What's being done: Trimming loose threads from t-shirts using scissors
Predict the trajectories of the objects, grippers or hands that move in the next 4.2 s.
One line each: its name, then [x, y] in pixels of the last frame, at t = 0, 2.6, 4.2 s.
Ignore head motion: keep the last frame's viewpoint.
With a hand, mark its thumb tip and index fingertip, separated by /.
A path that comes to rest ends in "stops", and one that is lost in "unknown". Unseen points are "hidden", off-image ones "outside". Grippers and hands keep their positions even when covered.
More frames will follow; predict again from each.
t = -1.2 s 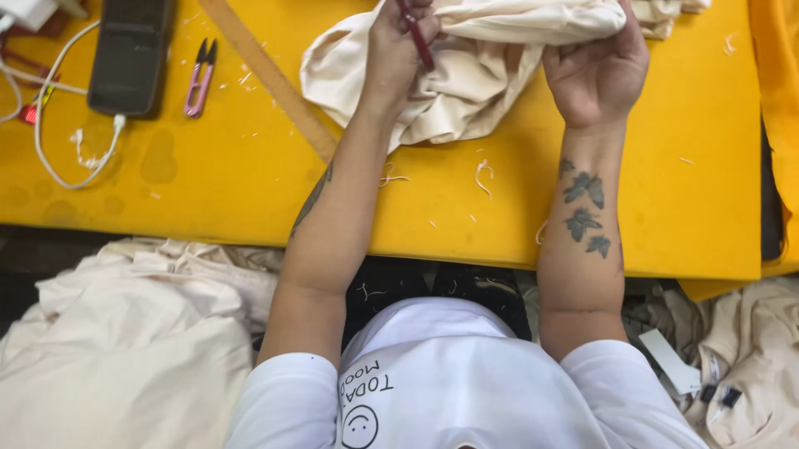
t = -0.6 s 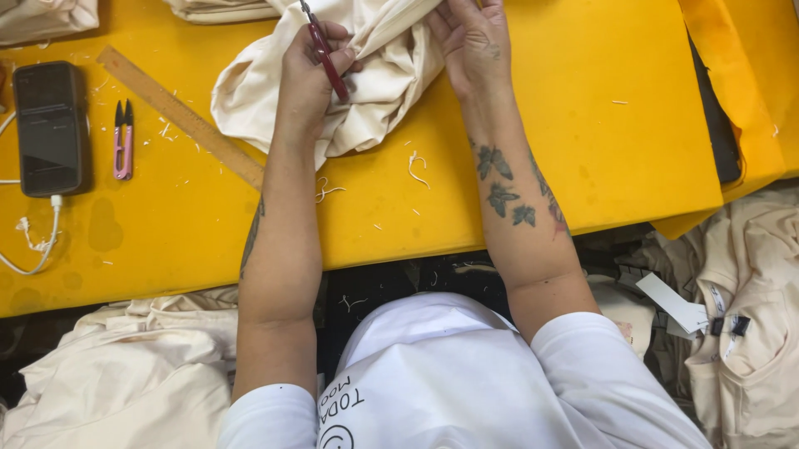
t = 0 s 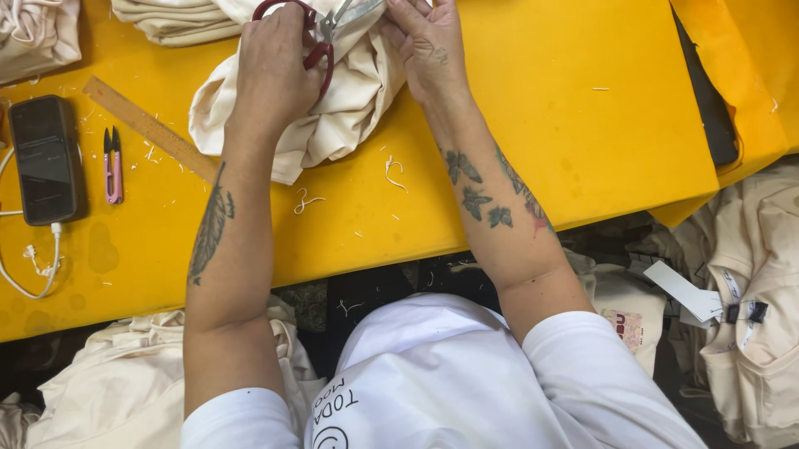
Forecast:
right hand: outside [377, 4]/[394, 3] [373, 4]/[384, 4]

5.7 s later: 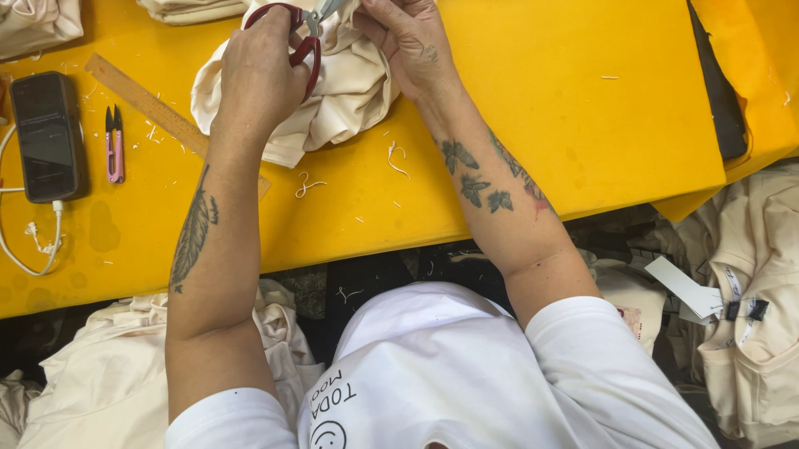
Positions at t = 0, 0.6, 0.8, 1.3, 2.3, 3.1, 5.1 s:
red-handled scissors: [310, 25] [310, 27] [313, 27] [315, 25] [315, 24] [314, 24] [341, 35]
cream t-shirt: [327, 82] [329, 83] [329, 82] [330, 83] [332, 83] [332, 82] [296, 52]
left hand: [293, 54]/[291, 35] [301, 48]/[293, 33] [303, 47]/[290, 42] [303, 45]/[292, 38] [303, 49]/[291, 44] [310, 44]/[297, 38] [372, 53]/[352, 40]
right hand: [363, 2]/outside [360, 3]/outside [359, 5]/outside [351, 8]/[356, 0] [348, 9]/[357, 4] [342, 14]/[353, 10] outside

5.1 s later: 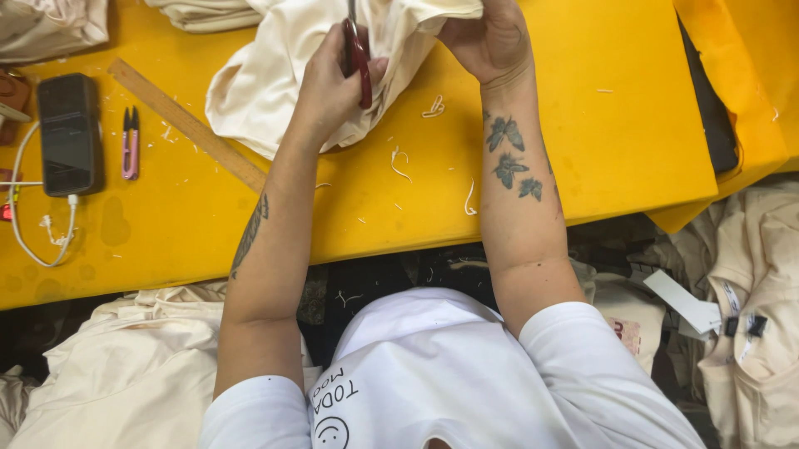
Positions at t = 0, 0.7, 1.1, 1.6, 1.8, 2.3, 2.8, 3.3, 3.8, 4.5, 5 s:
red-handled scissors: [355, 42] [301, 49] [300, 42] [305, 44] [304, 44] [191, 85] stops
cream t-shirt: [312, 56] [348, 30] [349, 15] [343, 31] [338, 35] outside [334, 18] [353, 49] [365, 50] [400, 32] [370, 3]
left hand: [383, 60]/[364, 47] [283, 51]/[282, 51] [281, 51]/[281, 40] [299, 27]/[300, 19] [296, 26]/[297, 16] [396, 74]/[378, 28] [287, 52]/[288, 48] [315, 89]/[308, 82] [333, 93]/[333, 79] [249, 56]/[257, 49] [280, 19]/outside
right hand: outside outside outside outside/[405, 13] outside/[402, 8] outside/[406, 3] [417, 20]/outside [450, 37]/[462, 19] [476, 30]/[468, 8] [286, 1]/outside [290, 11]/outside

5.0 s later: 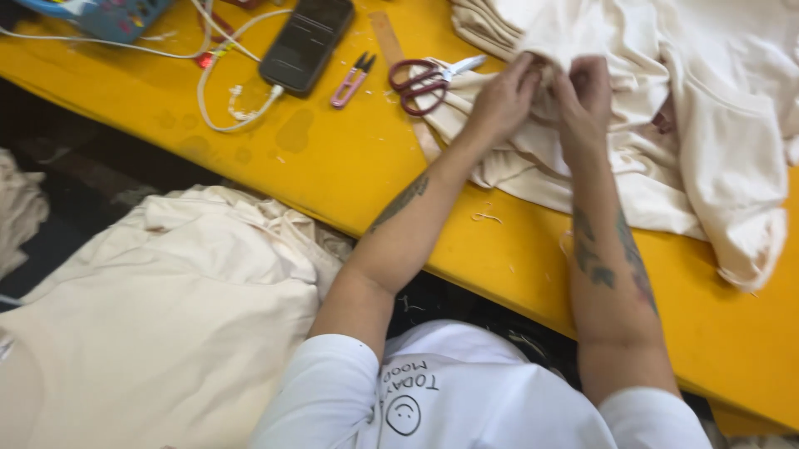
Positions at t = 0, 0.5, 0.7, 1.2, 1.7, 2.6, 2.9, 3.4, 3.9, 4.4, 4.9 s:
cream t-shirt: [624, 118] [648, 138] [656, 147] [632, 156] [611, 156] [603, 157] [634, 160] [613, 158] [599, 159] [608, 153] [606, 157]
left hand: [535, 78]/[535, 58] [587, 119]/[573, 97] [571, 118]/[580, 114] [522, 73]/[517, 68] [547, 103]/[543, 88] [537, 94]/[540, 76] [535, 82]/[537, 62] [578, 116]/[597, 109] [567, 129]/[551, 132] [576, 135]/[556, 140] [428, 94]/[416, 77]
right hand: [559, 82]/[574, 76] [578, 123]/[585, 111] [576, 122]/[578, 121] [636, 109]/[617, 98] [677, 117]/[654, 101] [667, 120]/[641, 105] [669, 132]/[600, 114] [647, 117]/[655, 106] [655, 120]/[669, 117] [637, 112]/[632, 115] [620, 112]/[618, 104]

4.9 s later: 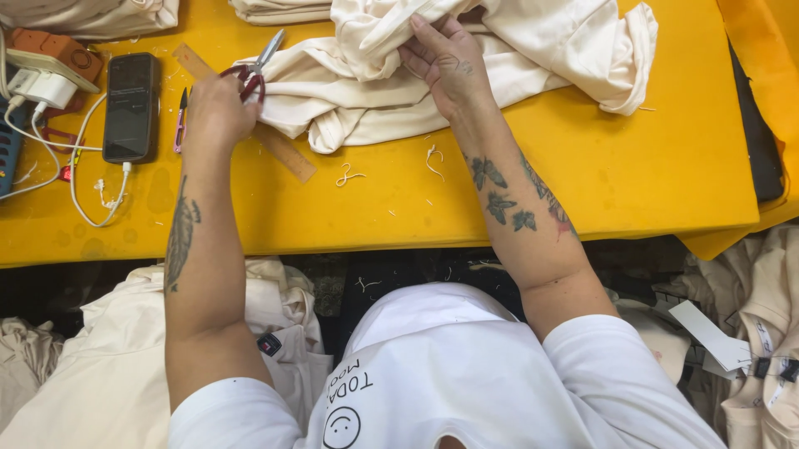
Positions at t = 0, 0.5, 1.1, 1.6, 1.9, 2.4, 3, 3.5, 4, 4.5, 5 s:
red-handled scissors: [253, 72] [247, 80] [328, 22] [339, 36] [357, 49] [348, 72] [328, 84] [332, 80] [332, 79] [335, 78] [341, 68]
cream t-shirt: [437, 65] [444, 65] [455, 62] [457, 66] [459, 64] [449, 63] [448, 63] [449, 63] [450, 64] [458, 62] [462, 63]
left hand: [259, 100]/[241, 89] [242, 108]/[225, 106] [337, 39]/[342, 13] [345, 46]/[344, 30] [363, 61]/[353, 56] [351, 96]/[348, 76] [309, 119]/[312, 87] [311, 115]/[316, 85] [318, 106]/[318, 85] [326, 96]/[320, 83] [318, 102]/[327, 68]
right hand: [414, 15]/[416, 7] [410, 20]/[413, 4] [410, 18]/[402, 8] [395, 30]/[397, 17] [393, 32]/[394, 31] [379, 49]/[379, 40] [382, 46]/[376, 36] [379, 51]/[372, 41] [377, 52]/[371, 42] [394, 32]/[393, 22] [385, 46]/[385, 31]

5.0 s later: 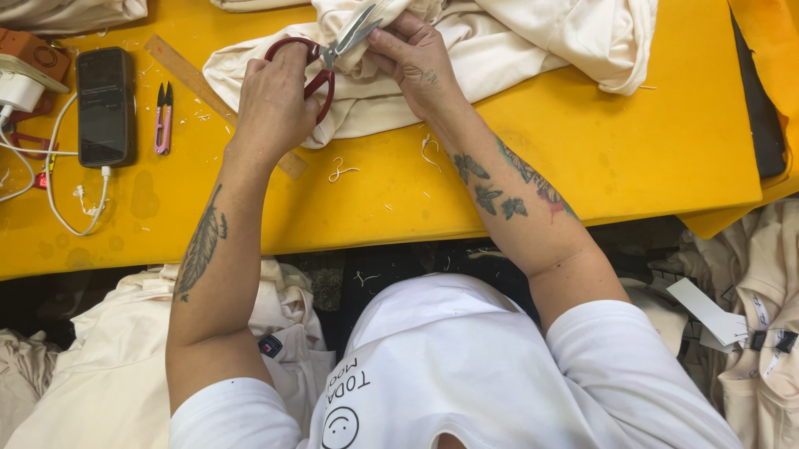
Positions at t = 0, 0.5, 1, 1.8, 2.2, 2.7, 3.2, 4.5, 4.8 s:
red-handled scissors: [325, 61] [322, 64] [319, 40] [328, 52] [327, 61] stops
left hand: [302, 98]/[310, 61] [302, 95]/[306, 69] [328, 65]/[325, 30] [317, 90]/[318, 51] [308, 101]/[313, 59] [320, 91]/[316, 66] [307, 97]/[306, 72] [319, 87]/[312, 64] [307, 96]/[304, 79]
right hand: [369, 35]/[369, 19] [381, 14]/[379, 3] [376, 17]/[370, 11] [378, 19]/[374, 8] [371, 29]/[370, 16] [369, 31]/[368, 18] [367, 31]/[366, 16] [366, 35]/[367, 11] [366, 34]/[367, 10]

